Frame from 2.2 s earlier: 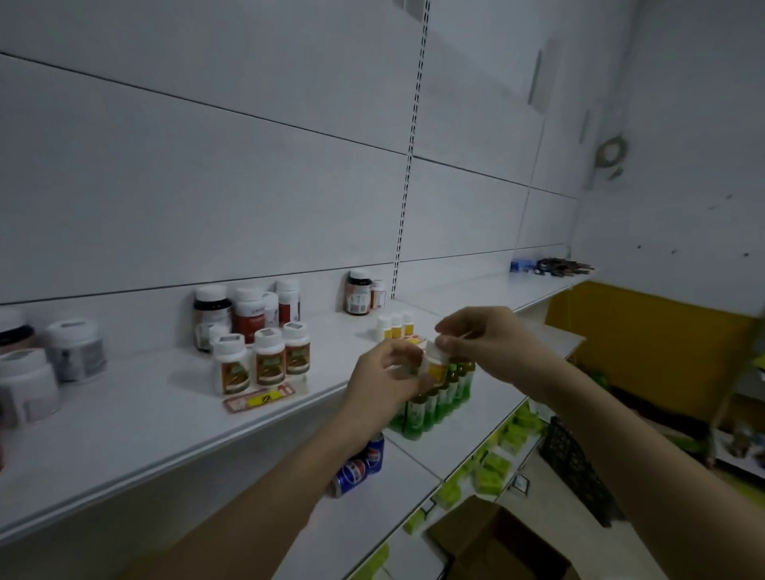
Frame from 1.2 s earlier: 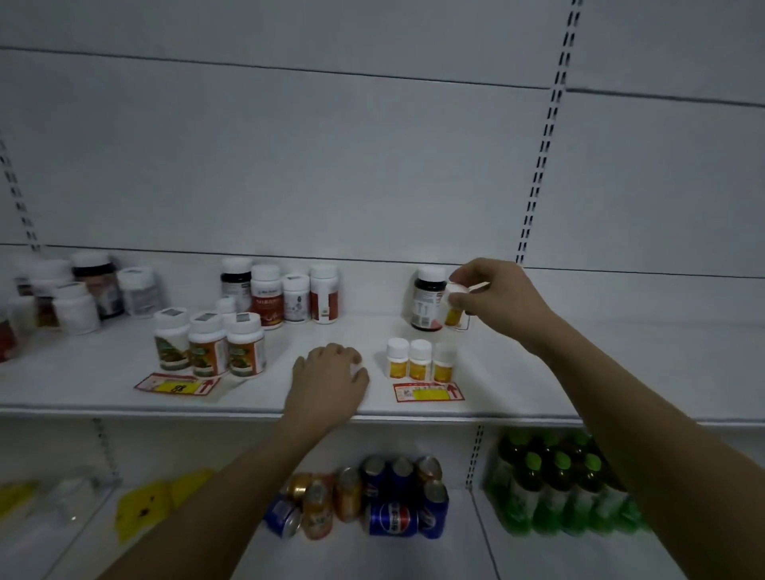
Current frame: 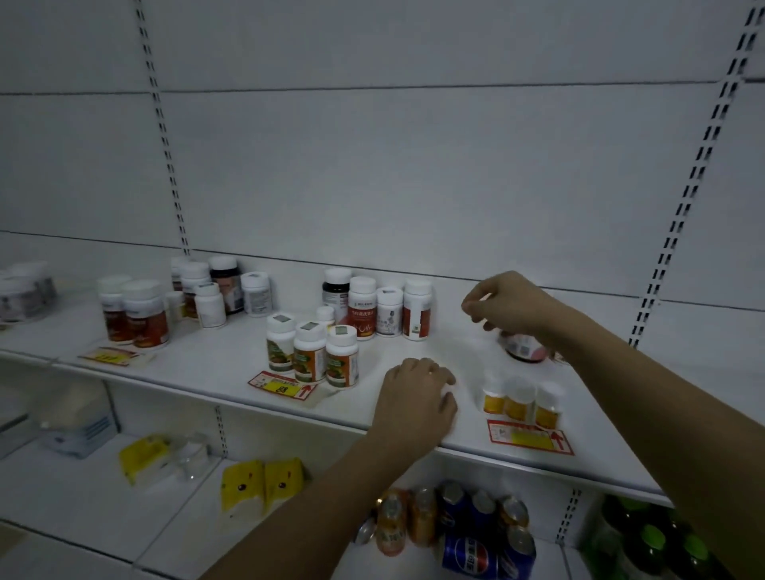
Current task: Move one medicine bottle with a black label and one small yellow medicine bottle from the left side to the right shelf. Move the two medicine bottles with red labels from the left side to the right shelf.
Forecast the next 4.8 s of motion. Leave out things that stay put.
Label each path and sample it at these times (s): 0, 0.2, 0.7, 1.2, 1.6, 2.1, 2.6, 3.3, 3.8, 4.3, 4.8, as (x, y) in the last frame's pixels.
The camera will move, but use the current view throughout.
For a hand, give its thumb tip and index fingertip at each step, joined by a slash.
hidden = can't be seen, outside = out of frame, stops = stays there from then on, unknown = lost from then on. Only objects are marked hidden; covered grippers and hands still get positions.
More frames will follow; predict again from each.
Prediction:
white bottle with red label: (180, 271) (180, 271) (180, 271) (180, 271) (177, 273) (164, 253) (53, 181) (69, 228) (75, 225) (36, 209) (68, 246)
white bottle with red label: (195, 286) (195, 286) (195, 286) (195, 286) (194, 283) (184, 267) (108, 187) (177, 293) (175, 317) stops
left hand: (456, 387)/(455, 372) (377, 311)/(379, 302) (19, 261)/(37, 256) (93, 255)/(103, 249) (176, 261)/(181, 250) (167, 244)/(173, 232) (47, 158)/(66, 147) (64, 204)/(74, 193) (70, 201)/(80, 190) (35, 185)/(43, 172) (70, 233)/(71, 216)
right hand: (466, 305)/(463, 309) (394, 265)/(394, 278) (125, 221)/(137, 240) (162, 240)/(174, 245) (179, 275)/(192, 262) (169, 252)/(185, 236) (80, 156)/(107, 140) (161, 266)/(180, 248) (160, 301)/(169, 277) (131, 225)/(152, 213) (228, 315)/(236, 309)

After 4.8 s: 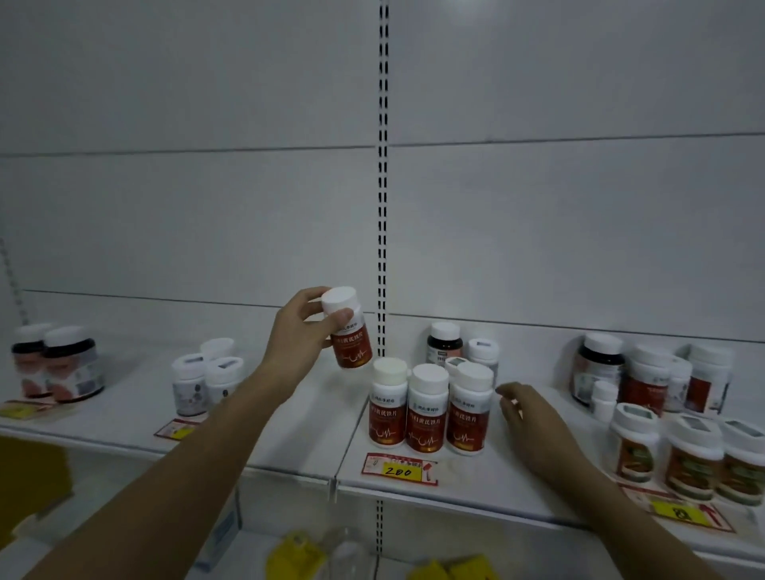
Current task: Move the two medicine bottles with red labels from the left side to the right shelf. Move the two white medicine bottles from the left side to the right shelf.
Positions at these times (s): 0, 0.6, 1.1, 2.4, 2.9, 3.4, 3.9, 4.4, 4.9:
white bottle with red label: (347, 326) (379, 368) (408, 357) stops
small yellow-label bottle: hidden hidden hidden hidden (409, 284) (453, 310) (497, 359) (637, 373) (609, 336)
white bottle with orange-edged label: (455, 366) (455, 366) (455, 366) (451, 362) (467, 310) (507, 315) (588, 358) (760, 354) (655, 361)
left hand: (345, 310)/(331, 288) (381, 364)/(386, 343) (380, 364)/(391, 348) (397, 377)/(414, 371) (404, 279)/(411, 264) (448, 297)/(451, 280) (503, 342)/(500, 328) (640, 356)/(627, 344) (606, 321)/(593, 309)
right hand: (504, 399)/(496, 389) (500, 418)/(493, 414) (507, 414)/(495, 412) (451, 374)/(442, 356) (474, 296)/(479, 282) (512, 279)/(490, 267) (570, 312)/(573, 304) outside/(760, 308) (667, 332)/(635, 319)

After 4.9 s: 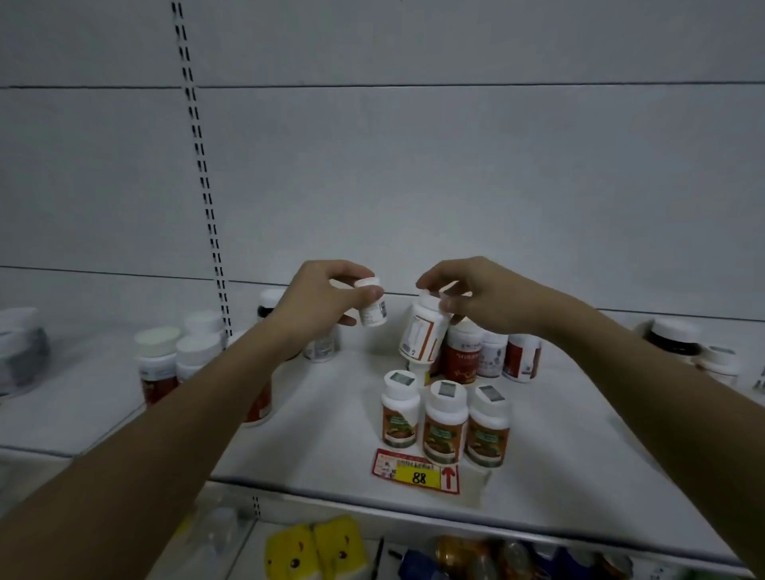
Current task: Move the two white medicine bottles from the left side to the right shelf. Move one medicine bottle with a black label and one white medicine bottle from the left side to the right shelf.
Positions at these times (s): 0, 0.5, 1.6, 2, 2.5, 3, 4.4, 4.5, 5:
small yellow-label bottle: (371, 301) (359, 294) (636, 327) outside (737, 398) (701, 424) hidden hidden hidden
white bottle with orange-edged label: (426, 328) (400, 365) (403, 363) (403, 363) (403, 363) (403, 363) hidden hidden hidden
dark bottle with pink label: (270, 306) (270, 306) (270, 306) (270, 306) (270, 306) (270, 306) (270, 306) (270, 306) (276, 321)
left hand: (377, 287)/(375, 274) (365, 281)/(364, 266) (634, 338)/(620, 290) outside (634, 451)/(607, 427) (633, 452)/(594, 422) (253, 275)/(264, 271) (262, 283)/(269, 273) (280, 307)/(284, 286)
right hand: (442, 298)/(417, 284) (385, 343)/(397, 336) (629, 352)/(652, 318) outside (733, 381)/(726, 377) (707, 432)/(690, 421) (307, 286)/(310, 296) (305, 296)/(312, 298) (299, 324)/(321, 304)

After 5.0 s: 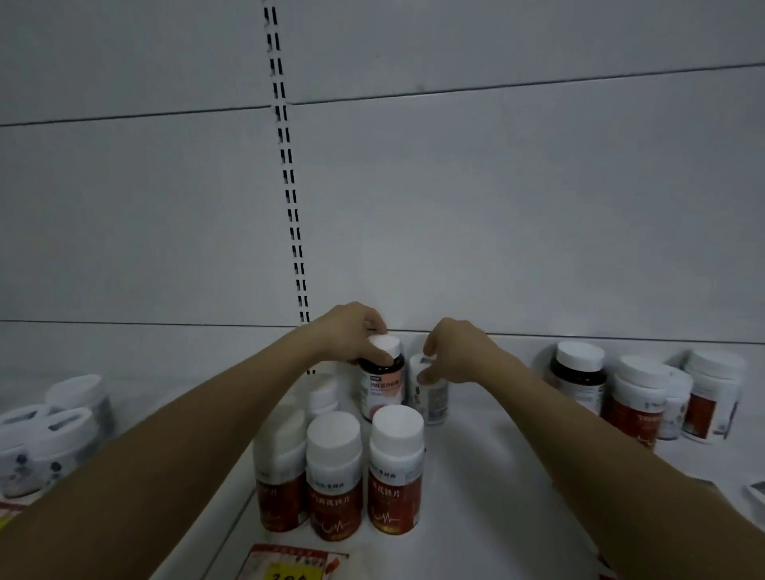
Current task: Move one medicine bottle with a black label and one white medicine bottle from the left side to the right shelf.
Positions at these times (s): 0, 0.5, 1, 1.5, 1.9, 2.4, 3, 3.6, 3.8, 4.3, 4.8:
dark bottle with pink label: (382, 375) (356, 321) (57, 288) outside outside outside outside stops
white bottle with gray-patterned label: (429, 389) (410, 319) (140, 267) outside outside outside outside outside outside (21, 327) (100, 400)
left hand: (391, 360)/(386, 331) (358, 293)/(350, 274) (17, 232)/(41, 211) outside outside outside outside outside outside outside (13, 455)/(44, 427)
right hand: (414, 380)/(430, 350) (404, 298)/(411, 289) (127, 227)/(147, 215) outside outside outside outside outside outside outside/(23, 287) (61, 406)/(90, 383)

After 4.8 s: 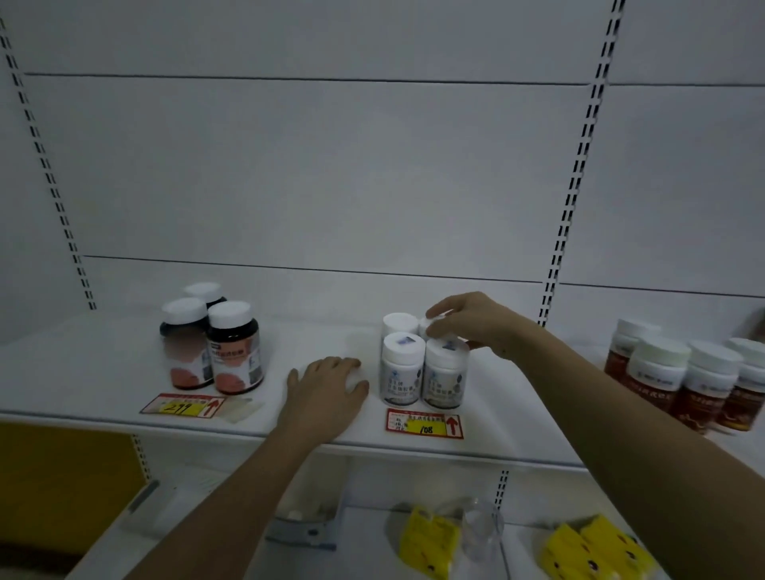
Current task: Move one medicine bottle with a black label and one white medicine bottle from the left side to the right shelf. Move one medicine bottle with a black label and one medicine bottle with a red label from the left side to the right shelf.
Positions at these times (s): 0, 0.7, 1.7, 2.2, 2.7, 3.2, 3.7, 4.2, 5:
left hand: (364, 375)/(357, 357) (374, 341)/(379, 336) outside outside outside outside outside outside outside
right hand: (428, 333)/(424, 317) (513, 336)/(516, 363) outside outside outside outside outside outside outside

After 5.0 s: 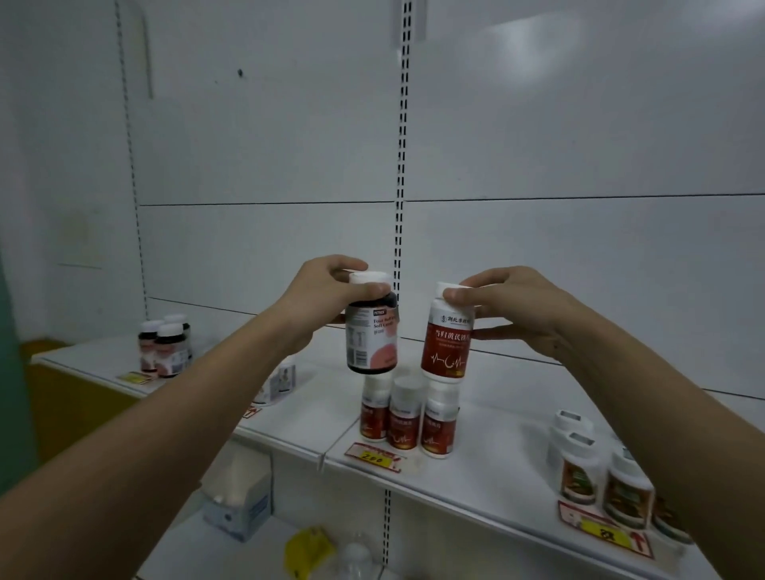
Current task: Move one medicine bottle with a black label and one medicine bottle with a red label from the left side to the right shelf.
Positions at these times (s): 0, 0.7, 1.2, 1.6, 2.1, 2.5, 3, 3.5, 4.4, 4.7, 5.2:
dark bottle with pink label: (372, 323) (385, 307) (387, 318) (385, 298) (374, 291) (358, 282) (285, 293) (160, 304) (190, 316) (179, 325) (178, 322)
white bottle with red label: (448, 332) (432, 344) (418, 368) (416, 367) (416, 367) hidden hidden hidden hidden hidden hidden
left hand: (385, 285)/(370, 267) (392, 281)/(385, 269) (392, 295)/(387, 283) (386, 267)/(383, 258) (367, 275)/(365, 276) (360, 278)/(357, 284) (287, 298)/(283, 289) (168, 316)/(166, 290) (145, 344)/(155, 343) (154, 356)/(167, 349) (155, 311)/(165, 310)
right hand: (445, 297)/(455, 295) (428, 332)/(440, 321) (409, 376)/(425, 366) (381, 310)/(394, 294) (377, 299)/(381, 285) (361, 299)/(373, 277) (287, 256)/(304, 245) (161, 269)/(174, 262) (192, 302)/(202, 296) (185, 323)/(189, 318) (191, 292)/(197, 298)

